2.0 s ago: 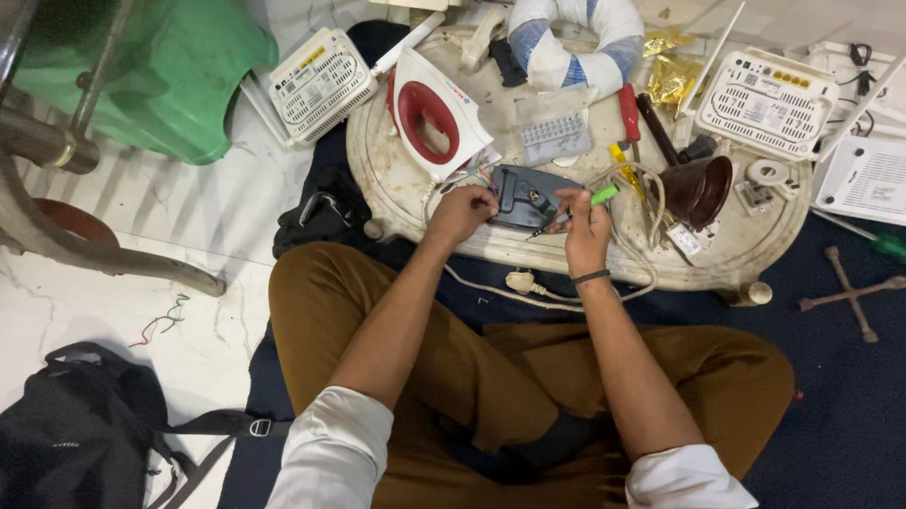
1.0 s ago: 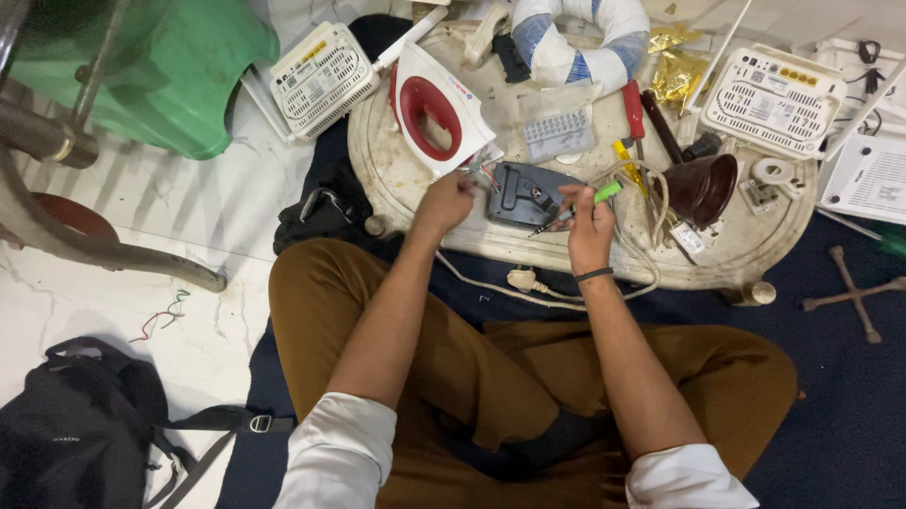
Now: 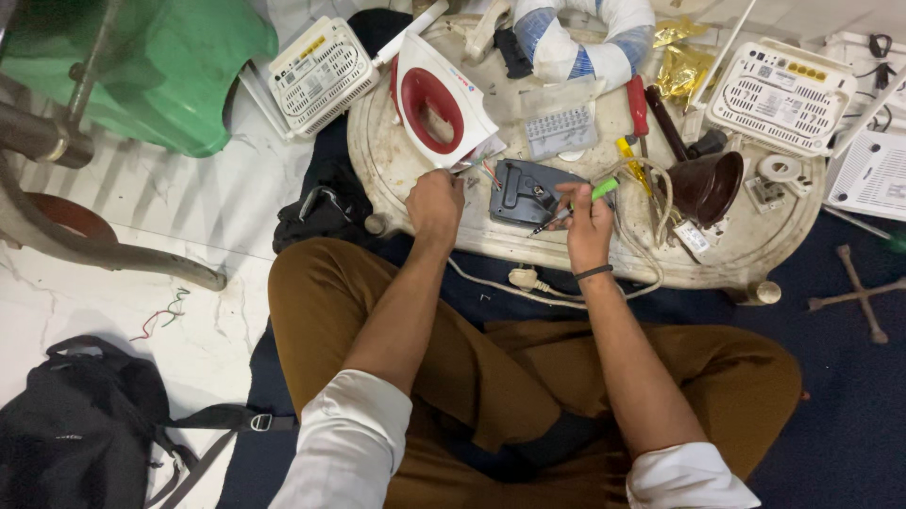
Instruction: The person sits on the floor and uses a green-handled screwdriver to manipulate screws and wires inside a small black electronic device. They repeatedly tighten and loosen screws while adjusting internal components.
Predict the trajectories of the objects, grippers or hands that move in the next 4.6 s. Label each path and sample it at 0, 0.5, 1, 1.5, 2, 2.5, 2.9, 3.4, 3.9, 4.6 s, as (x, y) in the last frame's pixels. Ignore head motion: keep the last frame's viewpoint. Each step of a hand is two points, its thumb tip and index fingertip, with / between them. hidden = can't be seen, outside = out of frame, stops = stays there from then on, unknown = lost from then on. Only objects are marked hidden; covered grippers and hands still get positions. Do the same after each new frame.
green-handled screwdriver: (582, 202) (585, 199) (588, 200) (586, 200) (585, 199) (569, 199) (544, 206) (540, 206) stops
left hand: (462, 181)/(453, 186) (493, 198)/(492, 201) (496, 203)/(499, 199) (498, 207)/(493, 200) (498, 214)/(496, 209) stops
right hand: (584, 186)/(558, 192) (590, 185)/(563, 190) (593, 183)/(563, 189) (592, 183)/(563, 188) (591, 183)/(563, 188) (559, 193)/(549, 191) (527, 205)/(529, 200) (522, 205)/(525, 201) stops

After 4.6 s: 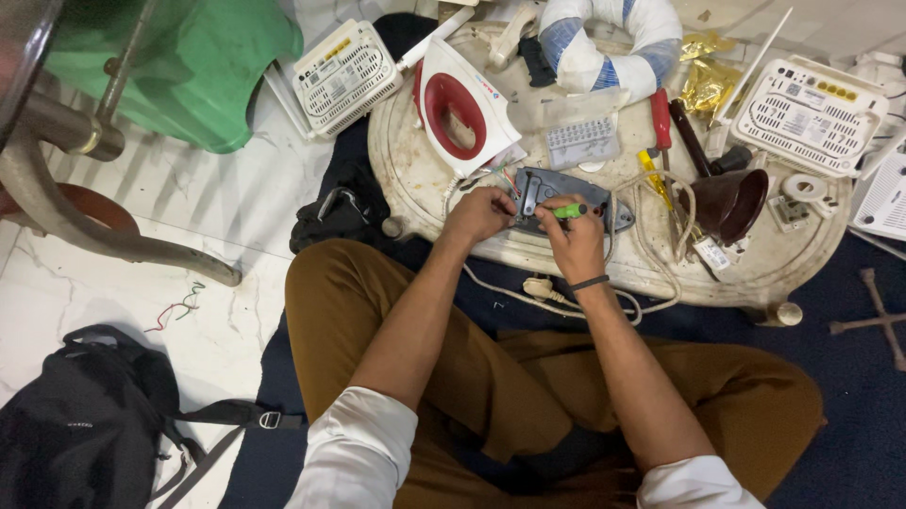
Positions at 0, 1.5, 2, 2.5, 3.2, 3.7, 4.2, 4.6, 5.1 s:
green-handled screwdriver: (558, 212) (557, 212) (559, 215) (560, 214) (560, 214) (556, 214) (542, 205) (535, 201) (538, 195)
left hand: (511, 224)/(510, 214) (514, 222)/(513, 213) (512, 218)/(504, 209) (508, 218)/(504, 210) (508, 216)/(505, 207) (510, 218)/(506, 209) (507, 211)/(506, 206) (533, 177)/(534, 165) (545, 201)/(555, 181)
right hand: (540, 211)/(545, 207) (541, 210)/(544, 206) (540, 210)/(543, 203) (542, 210)/(545, 202) (545, 211)/(547, 202) (542, 212)/(544, 205) (524, 209)/(532, 201) (521, 211)/(531, 201) (531, 214)/(533, 198)

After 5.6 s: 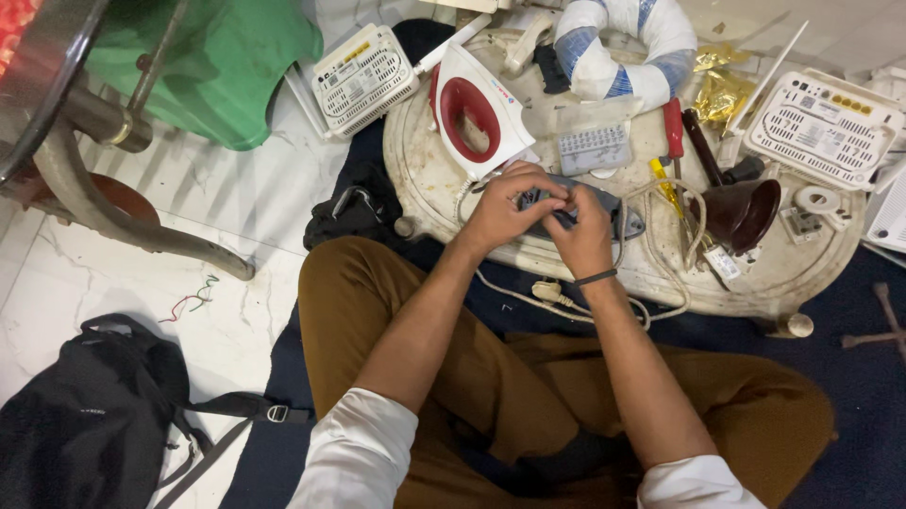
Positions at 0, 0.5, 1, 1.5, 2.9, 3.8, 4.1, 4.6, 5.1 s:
left hand: (558, 207)/(560, 194) (560, 212)/(570, 192) (556, 211)/(569, 197) (560, 218)/(572, 200) (562, 211)/(561, 195) (566, 213)/(573, 190) (556, 203)/(563, 189) (559, 206)/(563, 189) (546, 191)/(557, 186)

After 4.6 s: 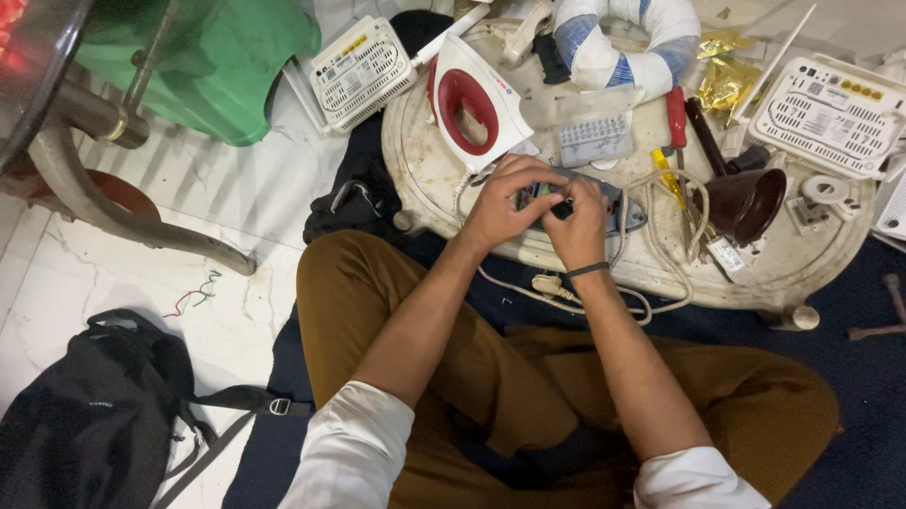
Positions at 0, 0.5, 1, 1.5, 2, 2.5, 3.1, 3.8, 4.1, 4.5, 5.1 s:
green-handled screwdriver: (553, 195) (546, 191) (553, 196) (553, 200) (556, 198) (557, 194) (582, 188) (612, 183) (616, 183) (609, 185) (663, 178)
left hand: (556, 199)/(559, 182) (542, 184)/(554, 178) (552, 195)/(552, 175) (545, 188)/(558, 173) (514, 204)/(513, 213) (517, 208)/(514, 224) (510, 198)/(512, 198) (519, 213)/(513, 214) (524, 192)/(516, 198) (546, 214)/(550, 205) (540, 206)/(537, 199)
right hand: (546, 200)/(561, 196) (541, 202)/(551, 192) (542, 202)/(551, 187) (539, 207)/(557, 193) (534, 206)/(558, 196) (539, 202)/(559, 192) (567, 193)/(577, 189) (606, 180)/(610, 179) (612, 176)/(614, 178) (608, 179)/(608, 181) (673, 170)/(661, 173)

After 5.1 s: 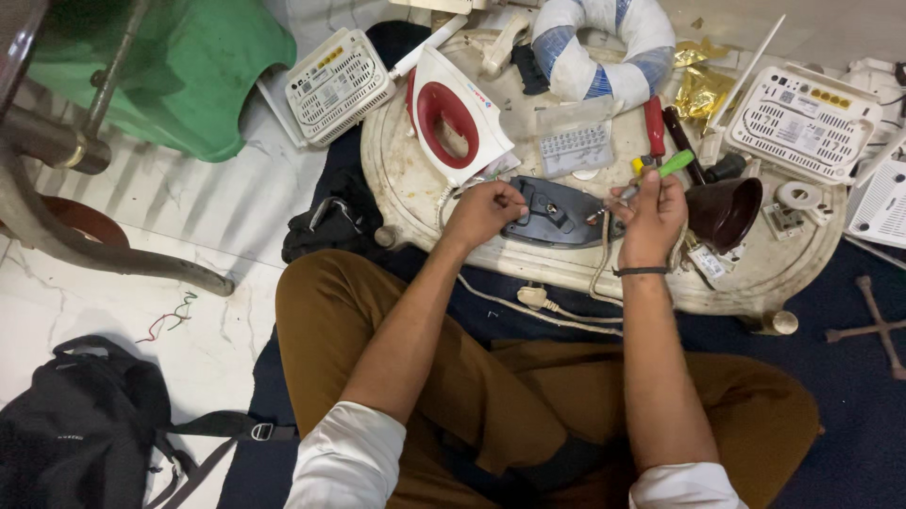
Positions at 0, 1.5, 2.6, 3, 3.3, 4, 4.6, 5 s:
green-handled screwdriver: (644, 182) (609, 227) (609, 229) (612, 221) (566, 217) (549, 224) (571, 217) (559, 212)
dark gray iron soleplate assembly: (555, 212) (548, 221) (550, 221) (548, 220) (543, 219) (527, 215) (547, 219) (546, 219)
left hand: (525, 212)/(521, 205) (526, 221)/(525, 214) (540, 234)/(538, 225) (540, 234)/(536, 224) (541, 217)/(536, 206) (490, 205)/(484, 205) (502, 221)/(497, 225) (505, 221)/(498, 222)
right hand: (654, 175)/(642, 177) (598, 236)/(600, 229) (594, 250)/(592, 234) (598, 248)/(601, 226) (547, 254)/(565, 198) (527, 256)/(555, 195) (555, 261)/(571, 194) (541, 245)/(556, 197)

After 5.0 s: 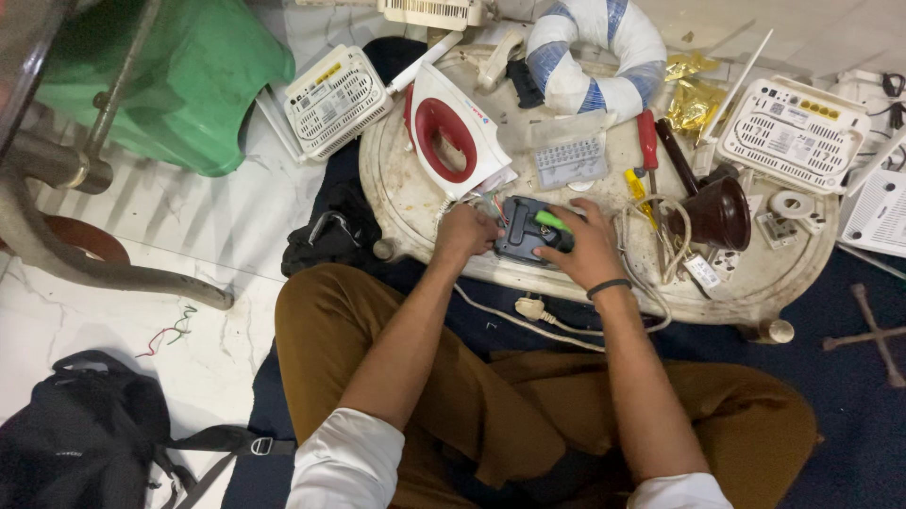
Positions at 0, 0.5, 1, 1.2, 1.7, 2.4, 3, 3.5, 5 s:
left hand: (502, 232)/(495, 233) (501, 229)/(495, 234) (498, 230)/(494, 227) (498, 231)/(493, 232) (489, 220)/(493, 221) (491, 223)/(493, 225) (491, 224)/(495, 227) (480, 218)/(483, 222) (463, 217)/(461, 211)
right hand: (537, 255)/(553, 208) (531, 255)/(543, 215) (533, 251)/(545, 212) (533, 250)/(546, 211) (544, 235)/(544, 209) (541, 236)/(543, 212) (542, 234)/(553, 212) (542, 234)/(550, 213) (536, 245)/(553, 219)

